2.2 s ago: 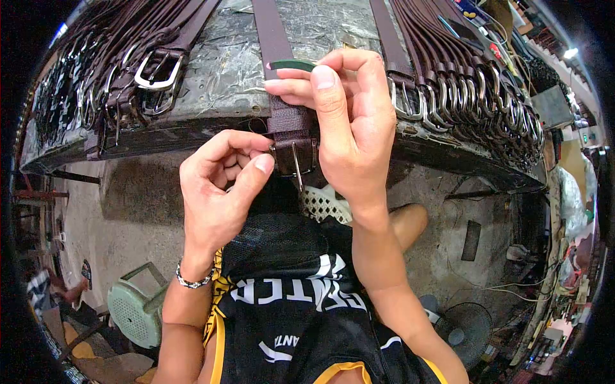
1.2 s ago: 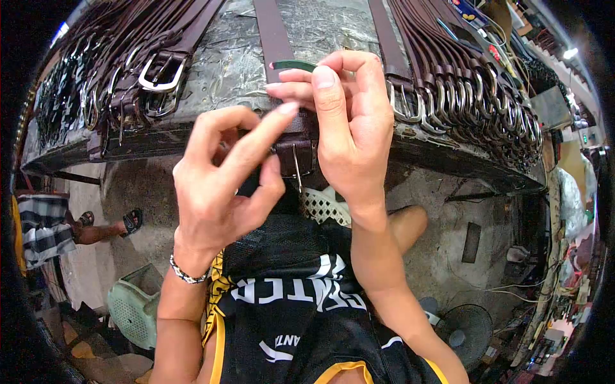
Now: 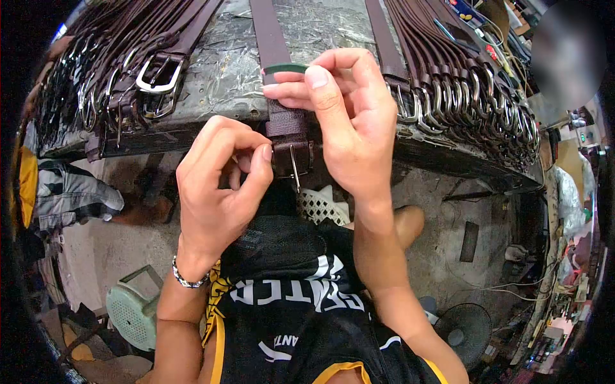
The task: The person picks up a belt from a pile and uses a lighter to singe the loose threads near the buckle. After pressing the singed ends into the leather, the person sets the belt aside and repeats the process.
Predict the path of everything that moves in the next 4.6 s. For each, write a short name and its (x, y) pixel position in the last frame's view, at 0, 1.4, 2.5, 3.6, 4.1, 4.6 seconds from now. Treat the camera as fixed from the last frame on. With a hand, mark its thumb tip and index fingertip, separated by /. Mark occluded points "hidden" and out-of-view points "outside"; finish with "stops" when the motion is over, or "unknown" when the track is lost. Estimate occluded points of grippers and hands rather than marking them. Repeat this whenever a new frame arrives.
brown leather belt with metal buckle: (273, 50) (278, 80) (277, 85) stops
slim green lighter with glowing tip: (290, 68) (344, 149) (292, 142) (289, 140) (289, 142) (294, 137)
left hand: (262, 148)/(259, 146) (266, 163)/(262, 162) (262, 160)/(258, 158) (259, 160)/(250, 153) (258, 151)/(255, 150) (256, 153)/(255, 153)
right hand: (316, 67)/(309, 69) (365, 142)/(368, 131) (309, 145)/(307, 134) (301, 147)/(307, 134) (299, 147)/(304, 137) unknown

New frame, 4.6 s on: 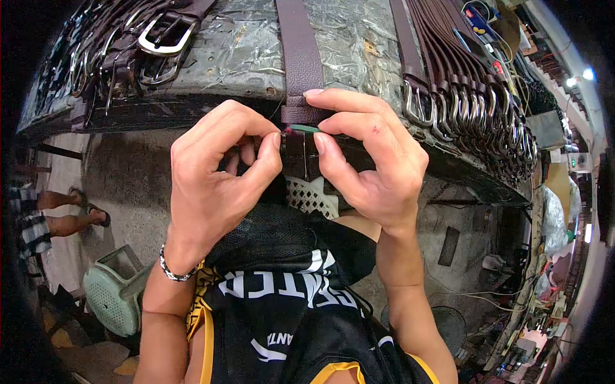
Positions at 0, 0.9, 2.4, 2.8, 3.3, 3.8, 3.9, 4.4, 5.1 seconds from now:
brown leather belt with metal buckle: (303, 67) (302, 69) (298, 51) (303, 48) (302, 55) (302, 59) stops
slim green lighter with glowing tip: (316, 124) (330, 116) (417, 143) (330, 124) (322, 124) (320, 123) (320, 123) (321, 121) (316, 121)
left hand: (267, 136)/(266, 136) (212, 119)/(210, 114) (300, 155)/(290, 141) stops

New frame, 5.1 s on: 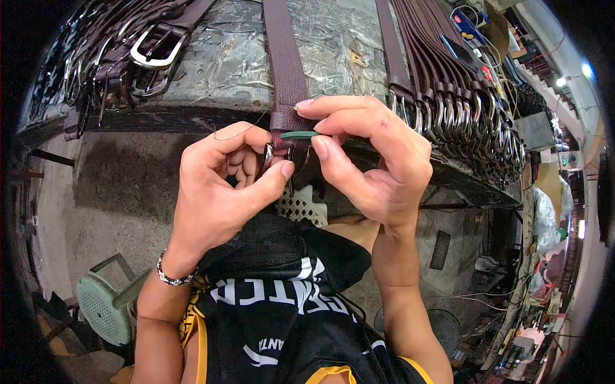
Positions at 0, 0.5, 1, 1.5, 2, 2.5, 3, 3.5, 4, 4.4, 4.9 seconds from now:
brown leather belt with metal buckle: (288, 75) (289, 76) (285, 77) (284, 73) (283, 68) (285, 38) (299, 19) outside (280, 19) (279, 56) (304, 68)
slim green lighter with glowing tip: (301, 134) (300, 135) (353, 133) (369, 164) (395, 166) (407, 169) (408, 167) (423, 171) (419, 170) (402, 166) (397, 168)
left hand: (287, 165)/(275, 156) (288, 166)/(277, 156) (285, 159)/(272, 159) (279, 142)/(292, 151) (260, 178)/(241, 182) (297, 134)/(257, 134) (277, 201)/(259, 202) (332, 137)/(287, 136) (259, 135)/(270, 133) (252, 157)/(248, 132) (270, 141)/(271, 141)
right hand: (315, 140)/(325, 126) (314, 140)/(324, 125) (366, 139)/(374, 128) (383, 169)/(386, 158) (413, 172)/(411, 160) (422, 174)/(420, 166) (426, 172)/(422, 166) (435, 176)/(431, 170) (435, 175)/(428, 170) (419, 171)/(414, 166) (412, 172)/(409, 165)

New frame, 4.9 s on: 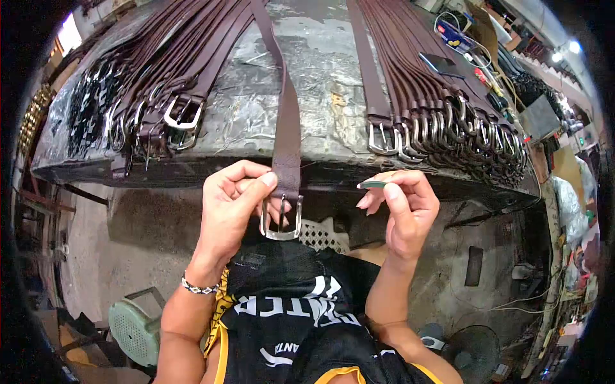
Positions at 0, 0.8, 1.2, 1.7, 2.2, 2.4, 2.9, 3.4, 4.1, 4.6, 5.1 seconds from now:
brown leather belt with metal buckle: (288, 120) (293, 82) (300, 108) (299, 139) (299, 137) (288, 130) (332, 31) hidden hidden outside (359, 24)
slim green lighter with glowing tip: (375, 184) (394, 181) (377, 180) (361, 190) (334, 203) (345, 192) hidden hidden hidden hidden hidden
left hand: (271, 176)/(274, 177) (288, 175)/(293, 180) (272, 188)/(274, 181) (279, 210)/(284, 195) (275, 211)/(281, 197) (298, 225)/(301, 209) (295, 267)/(293, 254) (252, 285)/(259, 262) (277, 313)/(291, 293) (274, 296)/(287, 277) (270, 285)/(279, 275)
right hand: (388, 185)/(385, 180) (409, 183)/(403, 179) (393, 181)/(387, 178) (378, 190)/(373, 184) (352, 200)/(348, 196) (362, 188)/(352, 185) unknown

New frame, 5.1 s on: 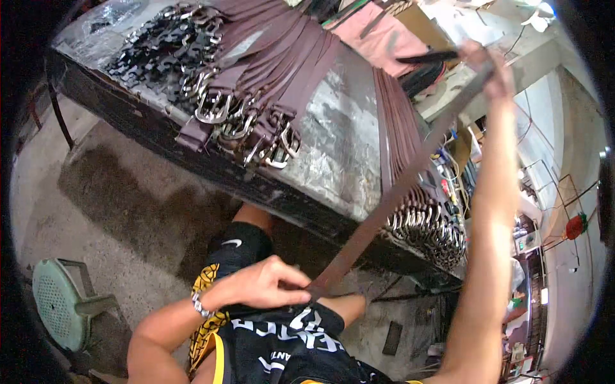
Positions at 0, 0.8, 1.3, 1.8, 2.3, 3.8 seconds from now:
brown leather belt with metal buckle: (423, 158) (416, 154) (495, 237) (402, 114) (367, 167) (354, 172)
slim green lighter with glowing tip: hidden hidden hidden hidden (443, 86) (378, 215)
left hand: (309, 298)/(309, 292) (333, 329)/(327, 322) (340, 331)/(345, 320) (355, 231)/(347, 235) (352, 241)/(353, 242) (315, 217)/(313, 209)
right hand: (486, 51)/(472, 49) (493, 75)/(484, 70) (531, 73)/(524, 65) (477, 25)/(467, 20) (446, 90)/(444, 90) (385, 217)/(385, 215)

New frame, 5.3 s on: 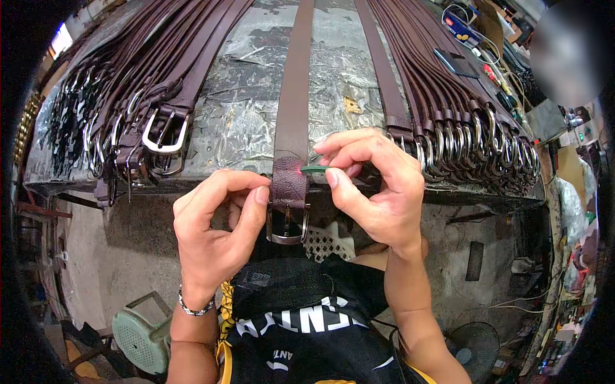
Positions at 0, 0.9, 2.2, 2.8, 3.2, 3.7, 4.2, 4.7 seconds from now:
brown leather belt with metal buckle: (293, 115) (295, 116) (300, 97) (295, 108) (293, 112) stops
slim green lighter with glowing tip: (316, 169) (336, 143) (333, 121) (328, 124) (302, 159) (295, 167) (295, 164) (307, 152)
left hand: (261, 187)/(259, 183) (205, 198)/(197, 211) (284, 159)/(277, 169) (229, 146)/(235, 154) (217, 164)/(219, 167) (219, 177)/(222, 184) (206, 180)/(202, 196) (276, 183)/(269, 201)
right hand: (331, 175)/(340, 166) (351, 150)/(354, 144) (356, 129)/(354, 125) (348, 133)/(348, 129) (321, 162)/(326, 154) (313, 170)/(320, 159) (316, 164)/(322, 158) (323, 154)/(328, 148)

